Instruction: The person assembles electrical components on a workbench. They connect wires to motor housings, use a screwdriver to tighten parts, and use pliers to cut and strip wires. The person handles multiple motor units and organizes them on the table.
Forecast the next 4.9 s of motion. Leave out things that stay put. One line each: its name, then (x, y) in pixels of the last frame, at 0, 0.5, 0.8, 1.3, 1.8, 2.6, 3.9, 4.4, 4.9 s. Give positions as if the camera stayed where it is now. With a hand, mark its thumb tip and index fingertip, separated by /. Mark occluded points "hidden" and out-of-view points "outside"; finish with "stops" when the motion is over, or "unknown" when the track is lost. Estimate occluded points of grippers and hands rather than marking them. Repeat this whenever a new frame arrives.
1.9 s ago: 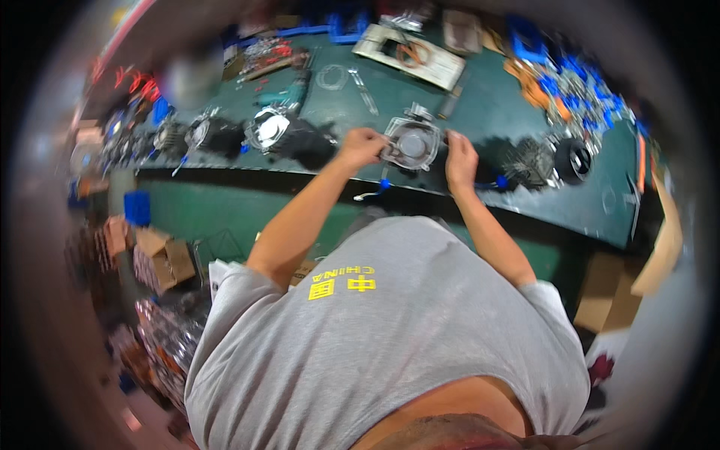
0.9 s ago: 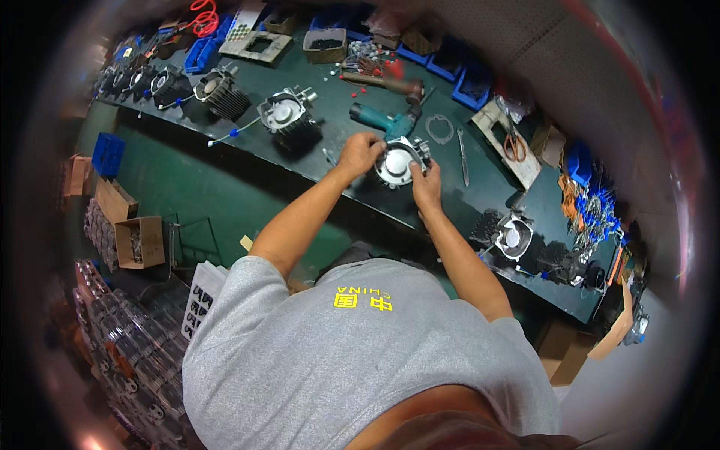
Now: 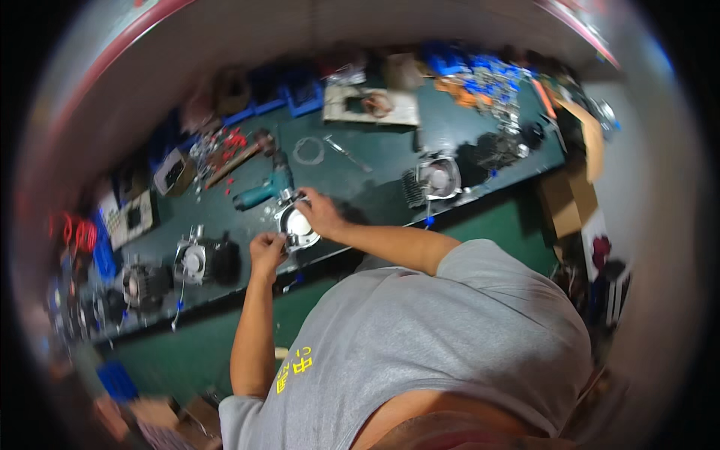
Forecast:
left hand: (285, 233)/(281, 240) (280, 234)/(276, 240) (281, 238)/(278, 245) (238, 263)/(236, 261) (182, 247)/(183, 244) (172, 271)/(170, 265) (203, 382)/(205, 379) (193, 402)/(196, 401) (165, 394)/(167, 394)
right hand: (298, 204)/(302, 189) (295, 206)/(301, 189) (331, 214)/(331, 200) (339, 206)/(333, 205) (232, 252)/(233, 229) (215, 249)/(214, 227) (145, 365)/(142, 361) (115, 355)/(114, 352) (103, 360)/(103, 356)

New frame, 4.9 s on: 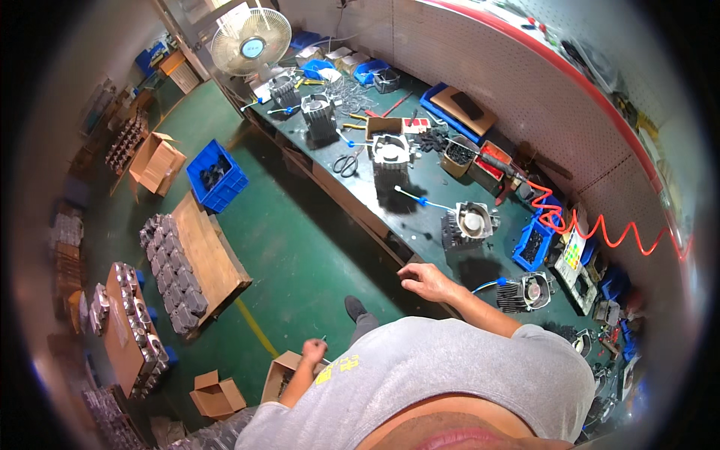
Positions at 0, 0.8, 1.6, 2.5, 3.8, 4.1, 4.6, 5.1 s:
tied bundle of gray gaskets: (386, 80) (386, 80) (386, 80) (394, 84) (403, 104) (404, 104) (403, 93) (405, 86)
large black-handled scissors: (348, 163) (348, 163) (348, 163) (348, 163) (348, 163) (351, 170) (323, 139) (365, 92)
left hand: (324, 344)/(324, 345) (278, 254)/(279, 255) (369, 92)/(376, 80) (395, 84)/(395, 83) (339, 162)/(337, 159) (347, 179)/(343, 173) (312, 153)/(317, 146) (348, 105)/(359, 90)
right hand: (403, 283)/(399, 274) (350, 180)/(349, 175) (383, 143)/(385, 143) (379, 167)/(382, 168) (423, 102)/(415, 98) (430, 103)/(417, 97) (434, 94)/(414, 87) (434, 88)/(415, 81)

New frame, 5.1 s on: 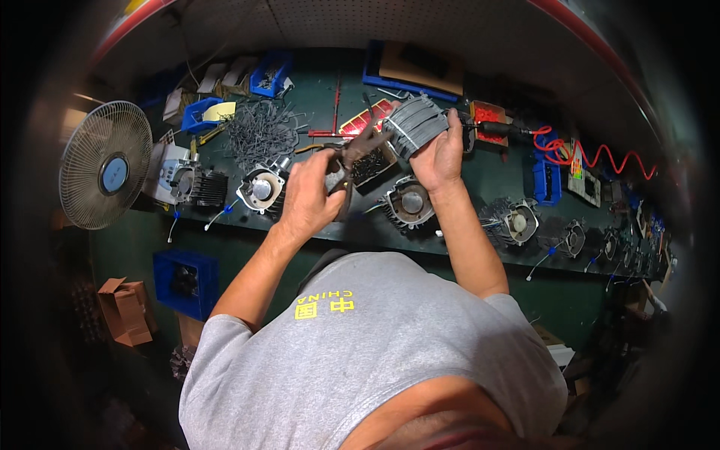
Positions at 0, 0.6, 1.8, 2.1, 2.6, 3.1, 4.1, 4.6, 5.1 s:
tied bundle of gray gaskets: (415, 124) (405, 120) (404, 134) (416, 139) (448, 140) (454, 138) (427, 155) (429, 125) (431, 144)
large black-handled scissors: (351, 155) (371, 158) (380, 162) (383, 173) (363, 169) (383, 169) (377, 158) (388, 123) (375, 163)
left hand: (338, 188)/(337, 155) (357, 187)/(352, 162) (367, 187)/(366, 155) (370, 198)/(372, 175) (352, 198)/(354, 170) (355, 192)/(358, 166) (403, 195)/(385, 148) (412, 169)/(390, 122) (369, 185)/(362, 164)
right hand: (454, 108)/(411, 99) (446, 108)/(402, 98) (411, 130)/(391, 117) (413, 139)/(408, 125) (424, 144)/(430, 110) (410, 150)/(423, 116) (449, 136)/(433, 116) (430, 135)/(413, 115) (466, 121)/(426, 106)

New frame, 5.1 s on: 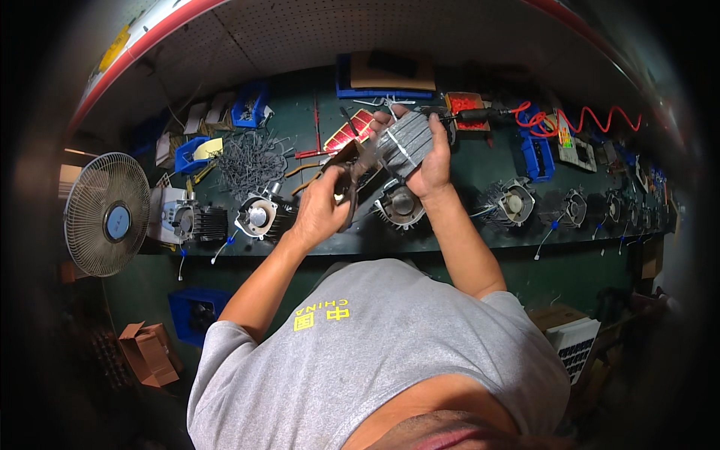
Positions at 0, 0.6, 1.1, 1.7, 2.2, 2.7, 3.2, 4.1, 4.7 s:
tied bundle of gray gaskets: (406, 143) (395, 148) (418, 151) (423, 161) (395, 149) (321, 126) (300, 122) (295, 116) (315, 119)
large black-handled scissors: (358, 172) (365, 179) (331, 164) (287, 140) (299, 175) stops
left hand: (355, 194)/(346, 175) (355, 201)/(352, 179) (338, 181)/(331, 169) (292, 154)/(281, 151) (307, 165)/(298, 159) (332, 149)/(308, 113) (309, 135)/(293, 119) (280, 121)/(283, 123) (278, 114)/(289, 116)
right hand: (435, 113)/(394, 107) (424, 119)/(380, 116) (452, 122)/(408, 116) (459, 122)/(415, 120) (408, 116)/(380, 116) (326, 105)/(315, 107) (297, 98)/(292, 115) (330, 112)/(351, 84) (326, 119)/(320, 119)

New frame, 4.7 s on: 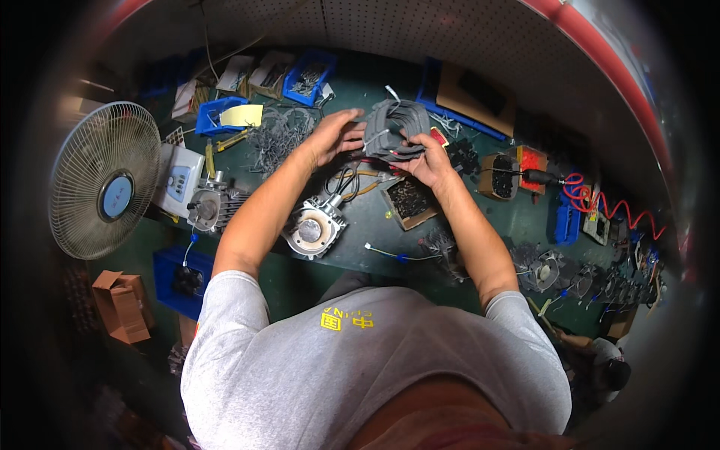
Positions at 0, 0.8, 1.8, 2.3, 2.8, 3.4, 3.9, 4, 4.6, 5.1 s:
tied bundle of gray gaskets: (396, 130) (452, 136) (502, 161) (509, 169) (503, 171) (479, 167) (453, 153) (447, 153) (418, 128) (352, 100)
large black-handled scissors: (345, 178) (354, 168) (413, 193) (419, 200) (438, 196) (417, 194) (395, 191) (389, 188) (308, 183) (283, 217)
left hand: (360, 113)/(365, 114) (349, 191)/(348, 178) (395, 211)/(396, 193) (398, 216)/(389, 196) (429, 217)/(423, 197) (421, 212)/(431, 187) (406, 210)/(413, 189) (401, 207)/(409, 183) (330, 201)/(338, 184) (314, 239)/(315, 221)
right hand: (411, 137)/(400, 130) (462, 157)/(443, 141) (499, 176)/(483, 152) (505, 183)/(499, 161) (495, 186)/(491, 167) (474, 184)/(478, 163) (455, 173)/(453, 158) (451, 171)/(448, 158) (424, 137)/(423, 129) (361, 104)/(365, 100)

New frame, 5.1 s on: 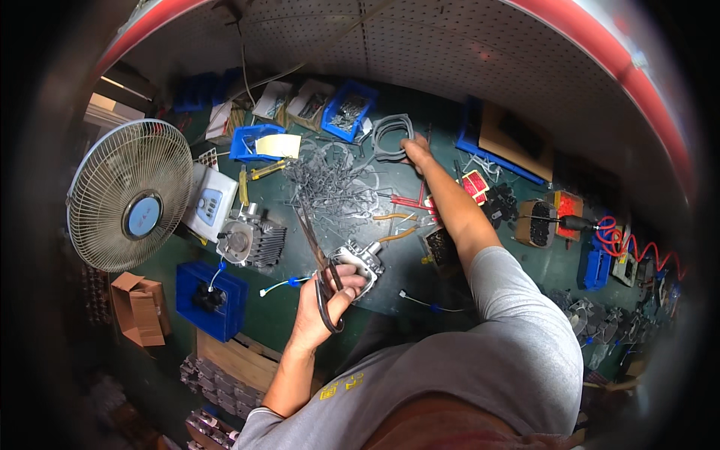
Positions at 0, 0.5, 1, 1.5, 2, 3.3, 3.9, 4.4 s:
large black-handled scissors: (321, 264) (319, 251) (317, 245) (319, 249) (312, 248) (425, 174) stops
thin stack of gray gaskets: hidden hidden hidden hidden hidden (466, 286) (442, 328) (371, 333)
single gray gasket: hidden hidden hidden hidden hidden hidden (341, 270) (330, 245)
left hand: (351, 290)/(353, 269) (346, 278)/(349, 256) (345, 269)/(347, 250) (346, 275)/(348, 256) (338, 266)/(338, 251) (440, 293)/(442, 291) (317, 274)/(319, 269) (302, 249)/(305, 251)
right hand: (401, 141)/(404, 136) (411, 136)/(419, 136) (412, 131)/(420, 134) (414, 133)/(421, 136) (413, 125)/(420, 129) (491, 277)/(486, 277) (461, 332)/(456, 328) (379, 329)/(381, 323)

